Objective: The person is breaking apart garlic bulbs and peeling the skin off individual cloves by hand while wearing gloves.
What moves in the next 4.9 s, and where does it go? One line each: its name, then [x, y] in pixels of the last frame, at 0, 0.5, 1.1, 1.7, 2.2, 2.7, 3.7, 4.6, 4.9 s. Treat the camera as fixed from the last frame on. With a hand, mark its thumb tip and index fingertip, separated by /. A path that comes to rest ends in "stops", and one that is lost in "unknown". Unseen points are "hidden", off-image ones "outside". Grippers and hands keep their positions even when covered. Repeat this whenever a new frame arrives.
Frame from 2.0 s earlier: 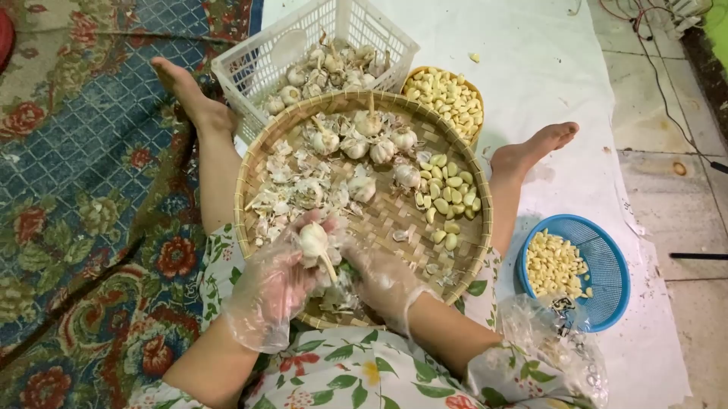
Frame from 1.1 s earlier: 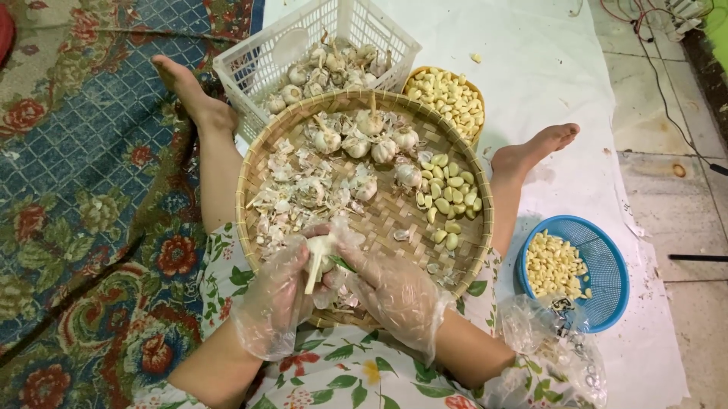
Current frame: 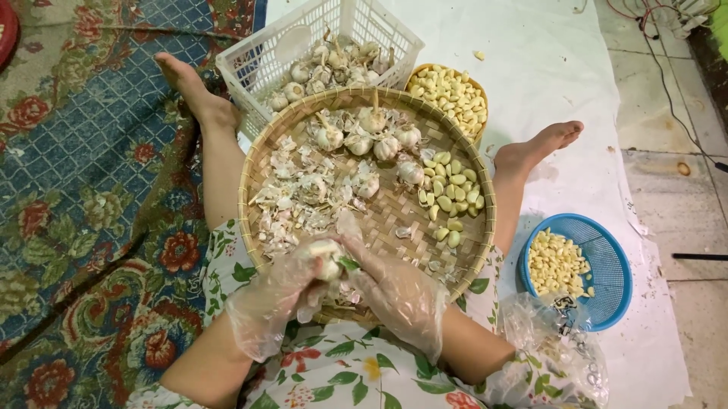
white garlic bulb with long stem: [325, 260] [332, 263] [332, 262] [330, 267] [341, 253] [330, 249] [328, 256] [334, 256] [327, 251]
small green-handled knife: [346, 262] [348, 246] [348, 259] [351, 259] [356, 244] hidden hidden hidden hidden
left hand: [321, 259]/[345, 245] [333, 271]/[341, 246] [348, 280]/[347, 245] [338, 285]/[353, 256] [351, 268]/[362, 242] [341, 266]/[339, 230] [341, 275]/[340, 234] [346, 273]/[341, 237] [328, 263]/[331, 228]
right hand: [357, 277]/[342, 238] [361, 284]/[349, 254] [353, 277]/[339, 246] [364, 272]/[353, 274] [367, 258]/[350, 265] [381, 270]/[360, 243] [379, 262]/[366, 237] [371, 271]/[349, 239] [391, 264]/[379, 233]

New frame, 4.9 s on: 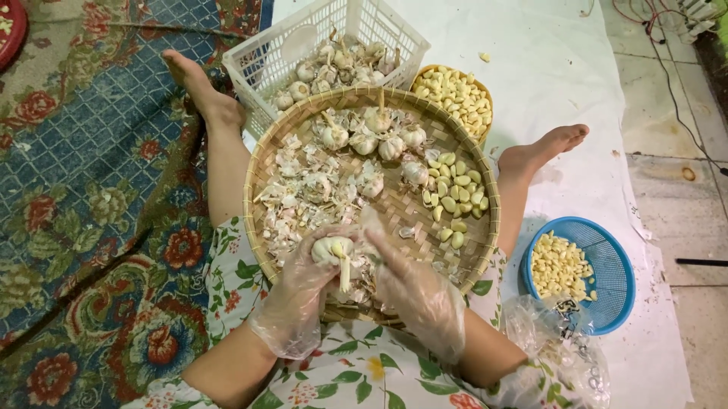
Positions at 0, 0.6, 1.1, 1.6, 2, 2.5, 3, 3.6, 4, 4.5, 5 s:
white garlic bulb with long stem: [332, 250] [339, 252] [332, 245] [344, 254] [336, 251] [347, 258] [338, 253] [346, 260] [337, 256] [345, 269] [339, 255]
small green-handled knife: hidden hidden [351, 261] [357, 246] [357, 266] [358, 263] [360, 260] [360, 266] [360, 270] [361, 265] [361, 260]
left hand: [332, 262]/[336, 227] [334, 265]/[348, 234] [333, 252]/[334, 232] [342, 261]/[341, 231] [327, 250]/[343, 230] [335, 255]/[352, 235] [336, 260]/[342, 232] [332, 274]/[357, 247] [331, 267]/[348, 243] [337, 267]/[353, 243] [340, 271]/[341, 237]
right hand: [395, 264]/[384, 233] [382, 266]/[365, 232] [364, 277]/[353, 238] [366, 257]/[351, 227] [374, 283]/[357, 243] [376, 259]/[364, 231] [374, 278]/[356, 243] [384, 271]/[362, 241] [376, 281]/[360, 245] [391, 258]/[380, 229] [378, 280]/[358, 243]

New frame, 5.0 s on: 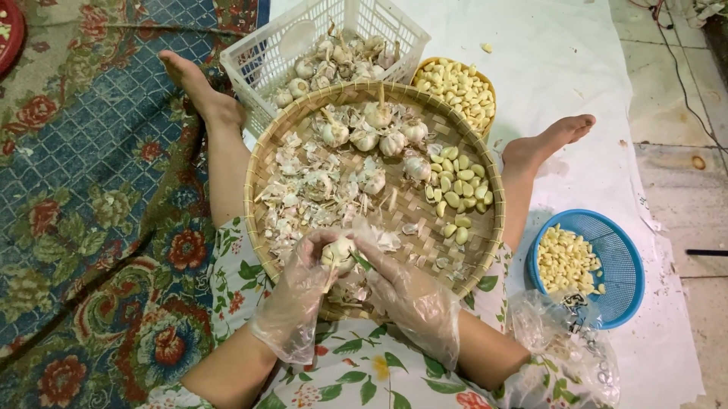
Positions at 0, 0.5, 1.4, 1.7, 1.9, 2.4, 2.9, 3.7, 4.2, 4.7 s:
small green-handled knife: [361, 260] [357, 265] [352, 273] [354, 272] [353, 270] [353, 270] [353, 270] [356, 264] [357, 261] hidden
left hand: [339, 271]/[339, 237] [334, 271]/[332, 235] [349, 279]/[334, 243] [345, 280]/[337, 251] [346, 278]/[334, 247] [351, 274]/[330, 245] [338, 261]/[343, 218] [360, 278]/[358, 235] [346, 274]/[347, 242] [326, 254]/[329, 220]
right hand: [378, 280]/[357, 243] [380, 267]/[370, 233] [375, 295]/[352, 260] [377, 296]/[348, 257] [374, 290]/[349, 257] [364, 277]/[348, 256] [373, 286]/[350, 253] [381, 244]/[361, 212] [380, 279]/[359, 249] [377, 277]/[366, 239]

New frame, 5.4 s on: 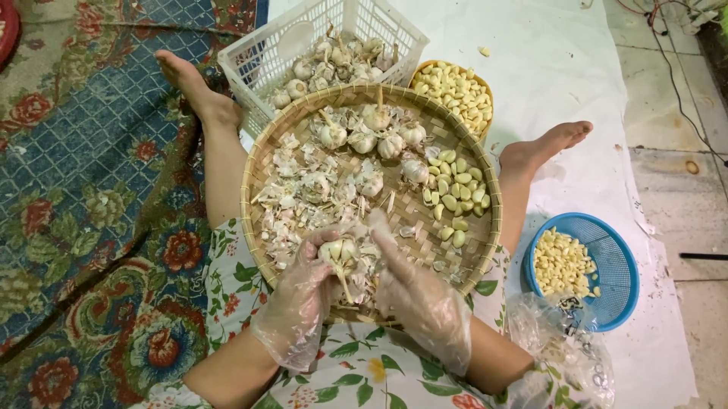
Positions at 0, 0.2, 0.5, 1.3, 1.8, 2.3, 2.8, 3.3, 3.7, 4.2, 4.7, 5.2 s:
white garlic bulb with long stem: [337, 253] [338, 255] [335, 261] [340, 269] [338, 249] [334, 248] [337, 250] [338, 248] [357, 274] [343, 268] [356, 267] [357, 267]
small green-handled knife: hidden hidden hidden hidden hidden hidden hidden hidden [377, 267] [388, 244] [376, 251] [372, 258]
left hand: [332, 265]/[335, 234] [329, 268]/[334, 236] [325, 263]/[337, 237] [338, 286]/[356, 243] [350, 260]/[337, 233] [344, 269]/[329, 233] [342, 282]/[337, 232] [355, 274]/[344, 224] [373, 289]/[375, 253] [344, 277]/[357, 247] [362, 279]/[367, 239] [362, 281]/[366, 241]
right hand: [378, 271]/[370, 228] [382, 288]/[357, 246] [384, 270]/[374, 235] [372, 295]/[352, 259] [370, 283]/[355, 237] [363, 281]/[349, 243] [379, 294]/[353, 244] [373, 310]/[376, 261] [369, 284]/[363, 253] [385, 267]/[372, 254] [365, 266]/[356, 252] [369, 276]/[348, 259]

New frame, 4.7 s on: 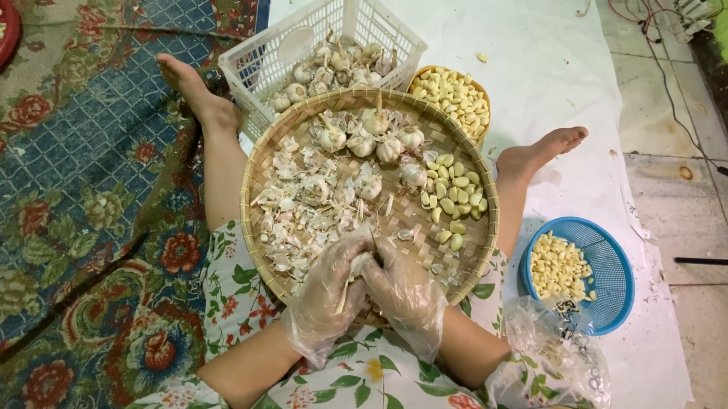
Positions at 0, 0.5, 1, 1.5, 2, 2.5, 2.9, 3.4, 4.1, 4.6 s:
white garlic bulb with long stem: [357, 266] [358, 266] [364, 270] [356, 250] [354, 268] [349, 275] [353, 279] [366, 257] [360, 275] [342, 246]
small green-handled knife: [377, 250] [373, 257] [380, 261] [373, 266] [367, 271] [354, 282] [363, 282] [374, 257] hidden hidden
left hand: [363, 278]/[369, 238] [363, 279]/[368, 240] [372, 277]/[370, 233] [353, 262]/[361, 239] [346, 263]/[356, 262] [349, 280]/[363, 256] [362, 278]/[375, 277] [360, 256]/[352, 261] [373, 247]/[370, 246] [348, 256]/[357, 231]
right hand: [366, 265]/[357, 252] [370, 275]/[349, 258] [362, 272]/[347, 263] [382, 261]/[369, 257] [344, 282]/[350, 253] [345, 292]/[341, 246] [343, 288]/[336, 255] [358, 269]/[351, 239] [358, 278]/[353, 252] [359, 275]/[345, 232]

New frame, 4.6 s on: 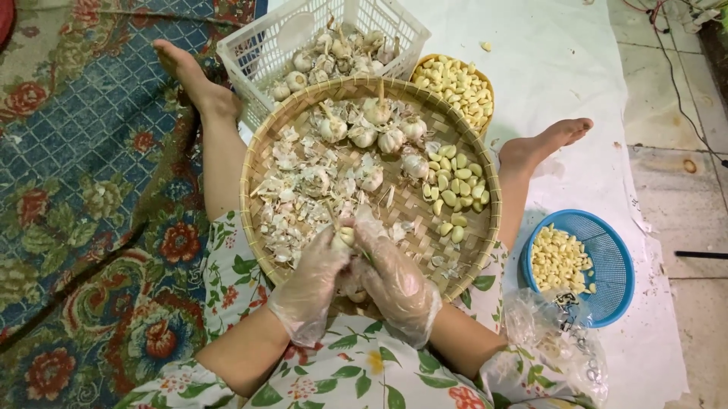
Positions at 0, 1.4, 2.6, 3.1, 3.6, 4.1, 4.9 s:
white garlic bulb with long stem: [344, 239] [344, 244] [343, 250] [347, 251] stops
small green-handled knife: hidden hidden hidden hidden hidden [379, 254] [395, 251]
left hand: [350, 249]/[359, 224] [344, 263]/[356, 226] [343, 269]/[355, 230] [352, 268]/[366, 240] [357, 272]/[364, 235] [356, 272]/[364, 230] [355, 268]/[366, 244]
right hand: [361, 269]/[346, 225] [366, 277]/[359, 235] [378, 279]/[365, 245] [377, 290]/[357, 261] [375, 283]/[364, 252] [362, 271]/[358, 260] [374, 271]/[371, 270]

